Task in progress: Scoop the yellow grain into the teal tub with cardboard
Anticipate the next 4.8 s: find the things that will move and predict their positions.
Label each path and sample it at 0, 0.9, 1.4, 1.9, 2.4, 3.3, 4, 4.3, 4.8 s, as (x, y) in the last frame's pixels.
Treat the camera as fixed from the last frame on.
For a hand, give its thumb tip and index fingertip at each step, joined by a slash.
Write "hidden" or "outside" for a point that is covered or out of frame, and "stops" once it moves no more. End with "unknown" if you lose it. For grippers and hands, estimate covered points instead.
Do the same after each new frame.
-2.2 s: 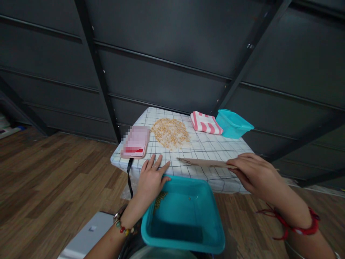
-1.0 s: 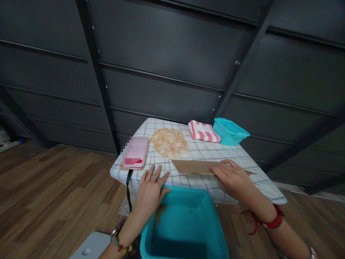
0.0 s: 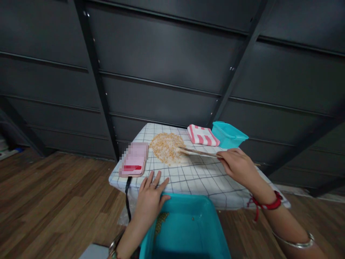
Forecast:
brown cardboard sheet: (206, 153) (200, 140) (200, 140) (203, 152) (194, 143) (203, 152) (208, 152) (209, 151) (201, 145)
right hand: (221, 157)/(216, 159) (207, 145)/(198, 144) (210, 144)/(203, 144) (214, 152)/(206, 155) (204, 144)/(199, 145) (213, 153)/(207, 155) (221, 157)/(209, 156) (223, 155)/(211, 154) (213, 146)/(203, 146)

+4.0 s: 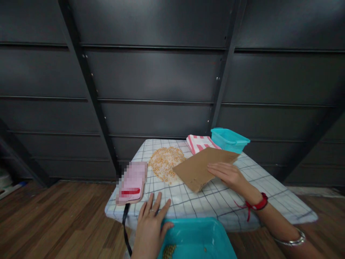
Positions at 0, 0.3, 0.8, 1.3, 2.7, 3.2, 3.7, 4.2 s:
brown cardboard sheet: (204, 167) (205, 165) (197, 159) (195, 158) (197, 171) (198, 174) (200, 178) (203, 182)
right hand: (218, 171)/(206, 171) (220, 169)/(207, 169) (210, 158)/(199, 160) (207, 158)/(197, 159) (211, 168)/(201, 171) (215, 171)/(204, 176) (219, 175)/(205, 179) (225, 179)/(209, 182)

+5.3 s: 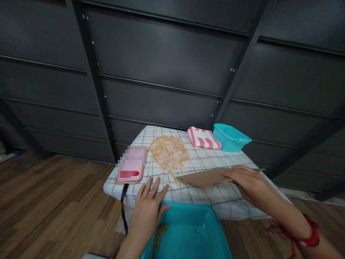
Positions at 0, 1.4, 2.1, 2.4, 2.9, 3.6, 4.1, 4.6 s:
brown cardboard sheet: (214, 176) (222, 186) (222, 189) (224, 190) (226, 189) (230, 195) (230, 204) (226, 195)
right hand: (238, 178)/(221, 179) (254, 188)/(233, 186) (252, 192)/(230, 189) (257, 195)/(231, 190) (256, 193)/(234, 190) (260, 198)/(237, 197) (264, 205)/(242, 203) (258, 197)/(236, 196)

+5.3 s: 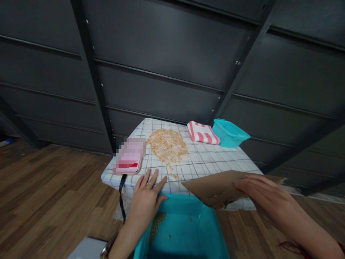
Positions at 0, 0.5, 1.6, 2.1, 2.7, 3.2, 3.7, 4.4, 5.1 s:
brown cardboard sheet: (225, 188) (224, 188) (230, 187) (238, 185) (243, 203) (214, 176) (209, 181) (210, 183) (213, 187)
right hand: (254, 189)/(234, 188) (255, 190)/(233, 189) (263, 192)/(239, 188) (272, 197)/(249, 191) (286, 217)/(259, 208) (240, 181)/(223, 180) (238, 183)/(220, 183) (243, 185)/(221, 183) (241, 188)/(221, 188)

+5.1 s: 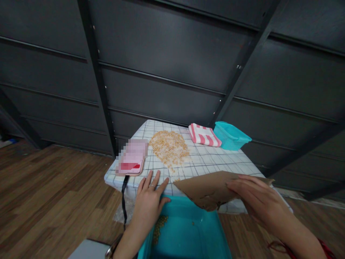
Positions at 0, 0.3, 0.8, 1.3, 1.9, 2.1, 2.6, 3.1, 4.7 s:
brown cardboard sheet: (217, 189) (215, 186) (219, 197) (218, 192) (226, 195) (225, 194) (227, 196) (229, 200) (227, 201)
right hand: (244, 191)/(225, 190) (242, 187)/(224, 188) (250, 198)/(227, 197) (246, 193)/(226, 195) (260, 199)/(238, 197) (256, 196)/(234, 196) (259, 200)/(238, 198) (265, 201)/(242, 200) (259, 207)/(235, 204)

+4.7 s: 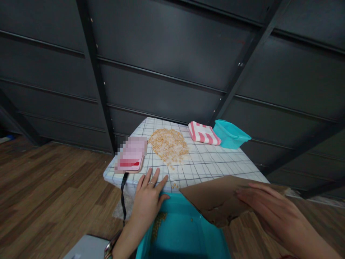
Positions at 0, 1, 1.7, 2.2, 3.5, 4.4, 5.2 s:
brown cardboard sheet: (226, 199) (223, 198) (223, 192) (222, 190) (217, 142) (216, 149) (223, 154)
right hand: (258, 205)/(234, 201) (260, 200)/(238, 198) (254, 197)/(233, 193) (253, 194)/(232, 191) (228, 150)/(217, 145) (231, 150)/(219, 150) (235, 156)/(225, 156)

